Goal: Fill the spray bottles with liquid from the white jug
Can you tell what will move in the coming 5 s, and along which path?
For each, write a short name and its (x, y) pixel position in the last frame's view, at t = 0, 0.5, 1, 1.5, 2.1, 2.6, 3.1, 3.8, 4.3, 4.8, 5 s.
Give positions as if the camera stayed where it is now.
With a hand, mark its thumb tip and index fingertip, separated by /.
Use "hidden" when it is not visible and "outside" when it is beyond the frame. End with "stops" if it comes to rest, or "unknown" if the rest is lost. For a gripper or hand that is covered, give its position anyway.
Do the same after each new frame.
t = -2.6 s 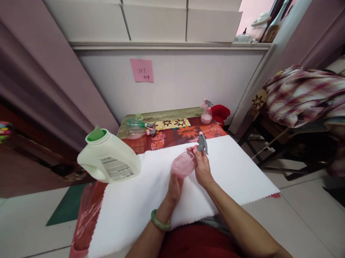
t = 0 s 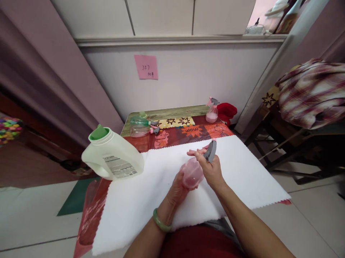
pink spray bottle with grey trigger head: (194, 171) (195, 161) (219, 124) stops
translucent pink bottle body: (139, 131) (139, 131) (139, 131) (139, 131) (139, 131) (139, 131) (139, 131) (146, 133) (190, 153) (193, 174) (189, 180)
grey and pink spray head with tube: (155, 130) (155, 130) (155, 130) (155, 130) (155, 130) (155, 130) (158, 129) (161, 129) (203, 139) (218, 151) (221, 151)
left hand: (184, 169)/(194, 164) (200, 176)/(181, 162) (183, 164)/(179, 152) (174, 172)/(168, 160) (177, 174)/(169, 161) (169, 167)/(158, 157) (154, 131)/(153, 125) (156, 129)/(154, 124) (193, 159)/(188, 145) (191, 182)/(195, 175) (196, 192)/(180, 165)
right hand: (195, 151)/(192, 157) (189, 170)/(200, 156) (212, 130)/(220, 122) (213, 124)/(220, 115) (228, 151)/(231, 142) (233, 152)/(234, 148) (233, 152)/(233, 148) unknown

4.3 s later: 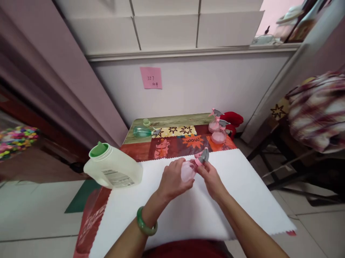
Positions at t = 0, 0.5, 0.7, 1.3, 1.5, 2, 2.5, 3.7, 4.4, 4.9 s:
translucent pink bottle body: (187, 171) (187, 199) (181, 207) (175, 198) (176, 211) (164, 188) (176, 173) (178, 169) (178, 170) (181, 166)
grey and pink spray head with tube: (203, 156) (216, 174) (217, 177) (210, 173) (210, 172) (238, 144) (226, 149) (218, 166) stops
left hand: (191, 178)/(186, 162) (186, 204)/(188, 202) (188, 221)/(175, 187) (174, 208)/(169, 186) (163, 191)/(185, 216) (161, 200)/(166, 188) (184, 182)/(169, 167) (182, 181)/(171, 166) (178, 188)/(171, 173) (151, 197)/(148, 189)
right hand: (198, 165)/(197, 159) (208, 166)/(206, 178) (207, 177)/(205, 190) (197, 170)/(197, 182) (197, 172)/(198, 184) (223, 153)/(230, 155) (216, 157)/(221, 159) (199, 174)/(201, 162) (178, 178)/(184, 160) (175, 172)/(187, 158)

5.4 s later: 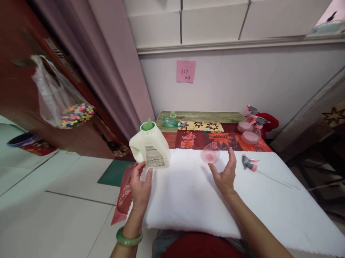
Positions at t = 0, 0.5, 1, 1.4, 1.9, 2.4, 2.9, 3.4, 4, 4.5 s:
white jug with green spout: (150, 148) (149, 149) (156, 149) (170, 149) (171, 150) (170, 149) (164, 152) (155, 153) (154, 152) (154, 150)
left hand: (152, 169)/(145, 163) (163, 180)/(160, 177) (161, 175)/(160, 174) (148, 164)/(155, 164) (155, 161)/(160, 156) (155, 161)/(158, 155) (155, 165)/(151, 154) (160, 169)/(147, 156) (161, 167)/(147, 152) (162, 164)/(149, 150)
right hand: (207, 163)/(228, 149) (139, 139)/(158, 118) (159, 136)/(169, 129) (190, 144)/(195, 138) (188, 155)/(189, 145) (191, 153)/(191, 143) (195, 154)/(191, 141) (190, 154)/(187, 154) stops

